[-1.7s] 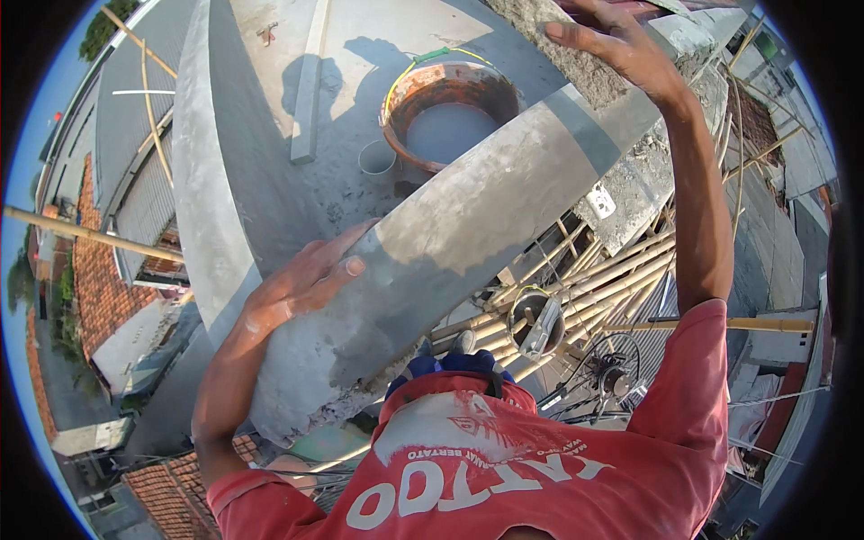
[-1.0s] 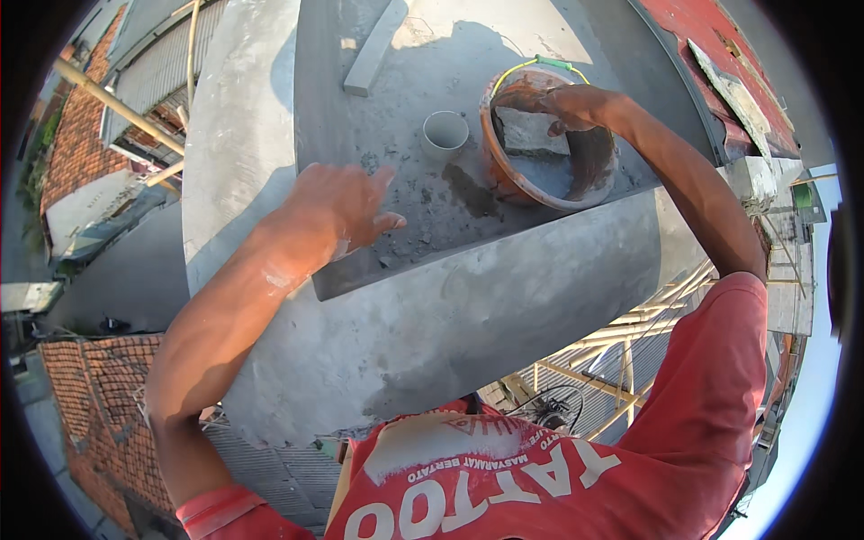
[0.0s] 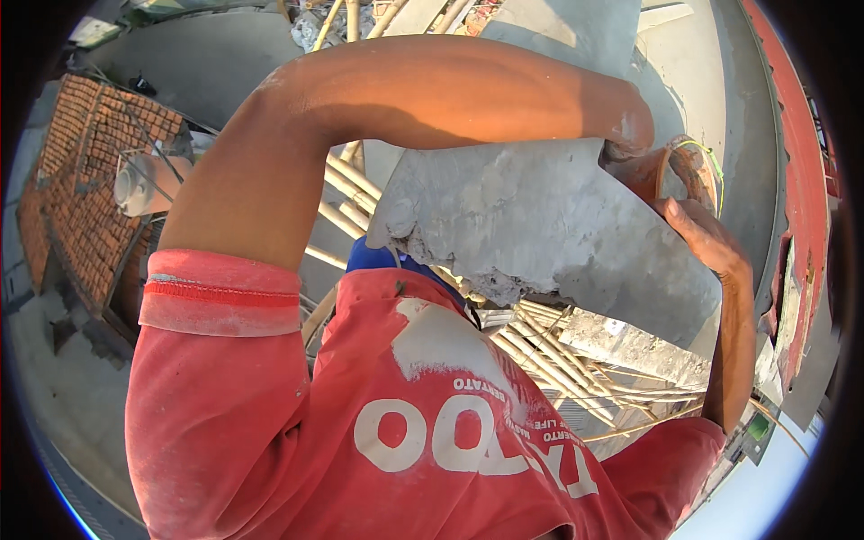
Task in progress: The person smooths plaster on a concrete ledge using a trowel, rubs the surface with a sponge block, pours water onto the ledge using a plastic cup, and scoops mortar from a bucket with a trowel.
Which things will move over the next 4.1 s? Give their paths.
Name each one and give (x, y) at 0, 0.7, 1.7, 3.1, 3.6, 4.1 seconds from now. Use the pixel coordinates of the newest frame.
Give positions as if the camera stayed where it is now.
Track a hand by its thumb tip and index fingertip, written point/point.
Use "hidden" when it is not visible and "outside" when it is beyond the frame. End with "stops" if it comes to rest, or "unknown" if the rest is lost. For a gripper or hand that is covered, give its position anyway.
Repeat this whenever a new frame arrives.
translucent plastic cup: hidden hidden hidden (656, 174) (677, 165) (750, 174)
left hand: (624, 160)/(610, 136) (622, 166)/(606, 128) (598, 169)/(578, 125) (586, 161)/(574, 122) (587, 153)/(575, 117) (624, 175)/(597, 143)
right hand: (664, 191)/(668, 225) (653, 190)/(647, 232) (648, 211)/(646, 167) (665, 183)/(657, 176) (690, 188)/(686, 180) (755, 205)/(757, 201)

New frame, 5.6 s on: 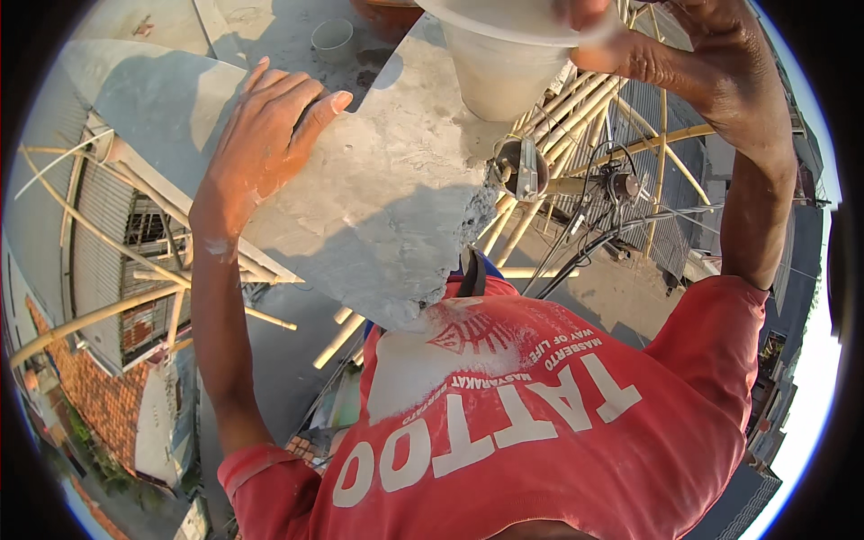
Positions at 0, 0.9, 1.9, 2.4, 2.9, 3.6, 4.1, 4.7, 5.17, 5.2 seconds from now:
translucent plastic cup: (510, 51) (522, 214) (488, 235) (473, 232) (465, 230) (453, 242) (523, 215) outside outside outside
left hand: (337, 105)/(313, 101) (334, 86)/(310, 91) (304, 79)/(293, 90) (301, 79)/(288, 95) (288, 81)/(279, 93) (282, 81)/(281, 93) (290, 87)/(284, 91) (339, 112)/(325, 116) (356, 99)/(344, 109) (355, 97)/(343, 108)
right hand: (591, 109)/(578, 56) (548, 265)/(566, 228) (492, 263)/(505, 241) (468, 246)/(475, 240) (459, 247)/(467, 242) (425, 232)/(427, 236) (515, 224)/(523, 227) outside outside outside

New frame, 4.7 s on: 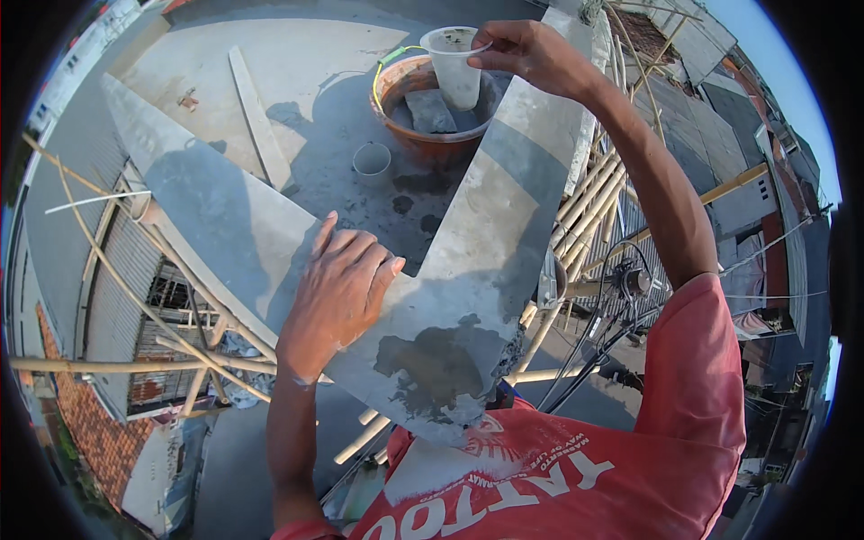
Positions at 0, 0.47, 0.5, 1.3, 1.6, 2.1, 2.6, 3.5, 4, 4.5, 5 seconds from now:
translucent plastic cup: (456, 65) (406, 96) (405, 99) (429, 93) (459, 114) (598, 242) (535, 352) (518, 409) (565, 399) (487, 393) (494, 387)
left hand: (397, 264)/(382, 262) (410, 252)/(397, 256) (409, 251)/(396, 254) (416, 239)/(402, 241) (401, 242)/(388, 239) (400, 246)/(382, 243) (389, 246)/(371, 242) (393, 243)/(376, 234) (386, 243)/(367, 236) (380, 219)/(361, 205) (359, 219)/(348, 220)
right hand: (477, 62)/(475, 53) (415, 99)/(414, 93) (412, 100)/(411, 94) (444, 85)/(438, 86) (488, 48)/(486, 46) (665, 266)/(662, 240) (563, 380)/(571, 360) (541, 451)/(557, 417) (578, 427)/(590, 406) (500, 413)/(509, 398) (497, 401)/(503, 389)

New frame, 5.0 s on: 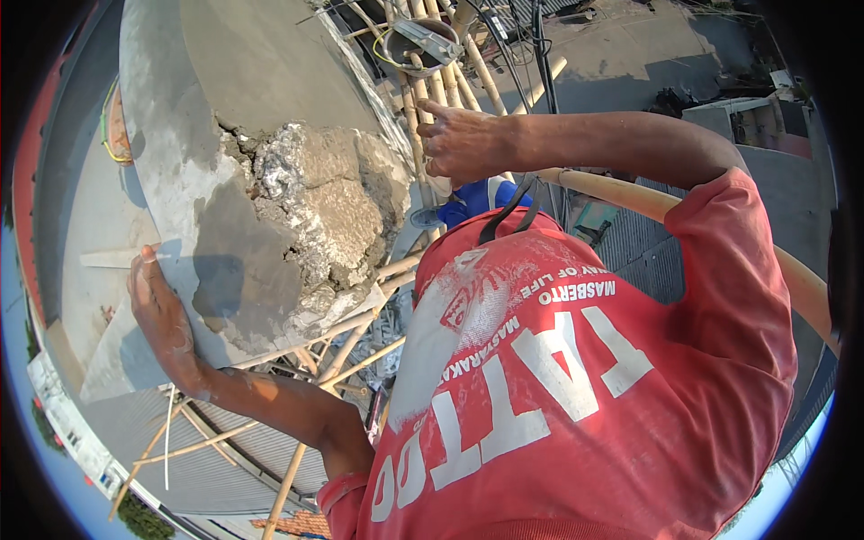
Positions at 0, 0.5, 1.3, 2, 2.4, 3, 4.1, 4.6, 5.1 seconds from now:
translucent plastic cup: (436, 177) (413, 183) hidden hidden (438, 92) (108, 101) hidden (94, 117) (69, 86)
left hand: (151, 256)/(164, 255) (144, 265)/(159, 269) (144, 261)/(156, 263) (146, 264)/(161, 264) (159, 255)/(166, 254) (181, 233)/(189, 237) (151, 229)/(178, 237) (163, 212)/(196, 238) (194, 204)/(195, 223)
right hand: (455, 186)/(447, 170) (428, 197)/(423, 184) (419, 188)/(423, 186) (416, 165)/(421, 163) (443, 106)/(453, 95) (109, 92)/(106, 88) (155, 126)/(164, 118) (85, 100)/(84, 103) unknown

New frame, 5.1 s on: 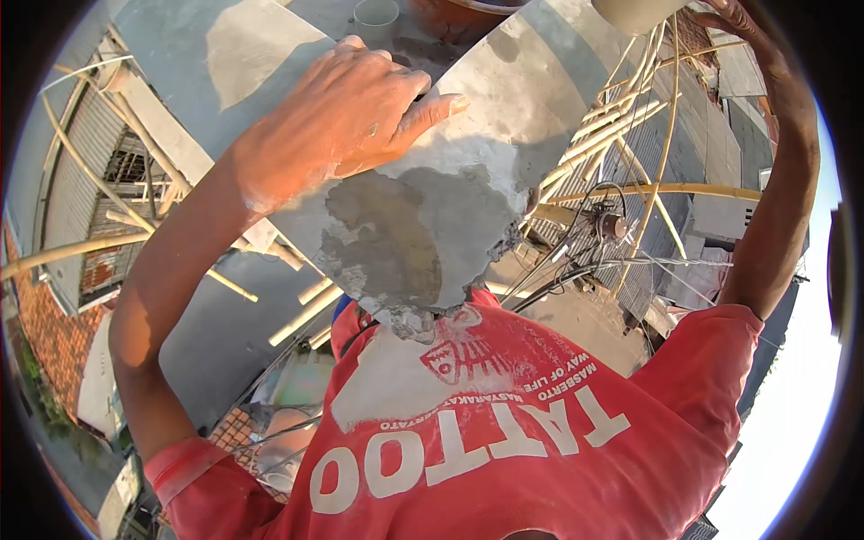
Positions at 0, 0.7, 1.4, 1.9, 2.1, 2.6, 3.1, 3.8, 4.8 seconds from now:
translucent plastic cup: (637, 12) (531, 239) (547, 274) (553, 268) (506, 285) (441, 243) (443, 254) (444, 264) (434, 264)
left hand: (446, 119)/(398, 99) (437, 94)/(400, 90) (415, 73)/(376, 76) (420, 77)/(380, 68) (411, 67)/(367, 73) (391, 65)/(369, 53) (405, 63)/(361, 48) (391, 47)/(336, 70) (401, 35)/(332, 73)

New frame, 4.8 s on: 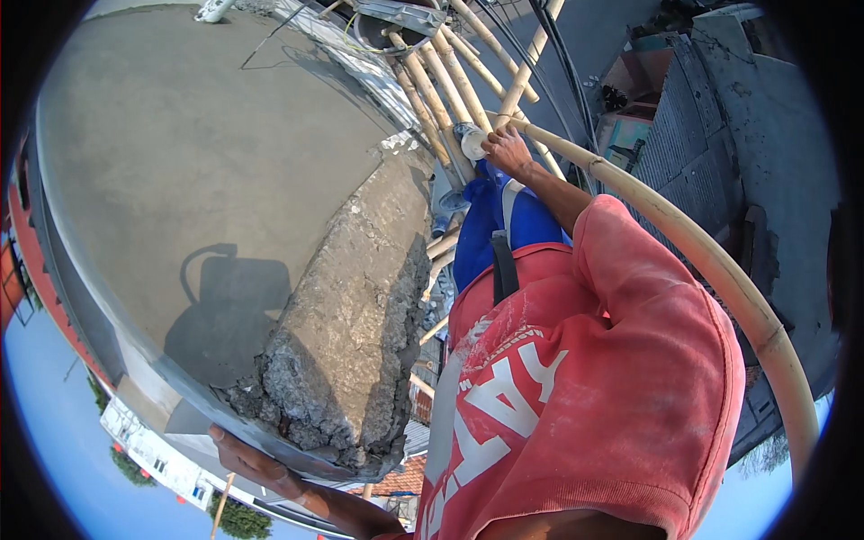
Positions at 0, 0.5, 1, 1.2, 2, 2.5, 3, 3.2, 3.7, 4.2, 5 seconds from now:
translucent plastic cup: (475, 143) (443, 172) (482, 125) (468, 127) (158, 221) (138, 407) hidden hidden hidden hidden hidden
left hand: (203, 442)/(237, 426) (208, 440)/(237, 425) (210, 424)/(232, 409) (207, 421)/(232, 403) (234, 395)/(239, 385) (225, 407)/(230, 390) (230, 416)/(245, 412) (231, 419)/(249, 415) (226, 455)/(248, 430) (222, 458)/(242, 431) (236, 457)/(230, 452)
right hand: (488, 155)/(488, 150) (432, 194)/(433, 186) (494, 140)/(491, 132) (457, 151)/(460, 148) (243, 166)/(237, 113) (41, 334)/(26, 321) (302, 43)/(322, 57) (424, 67)/(427, 72) (458, 96)/(463, 99) (461, 100)/(467, 104) (498, 123)/(503, 126)

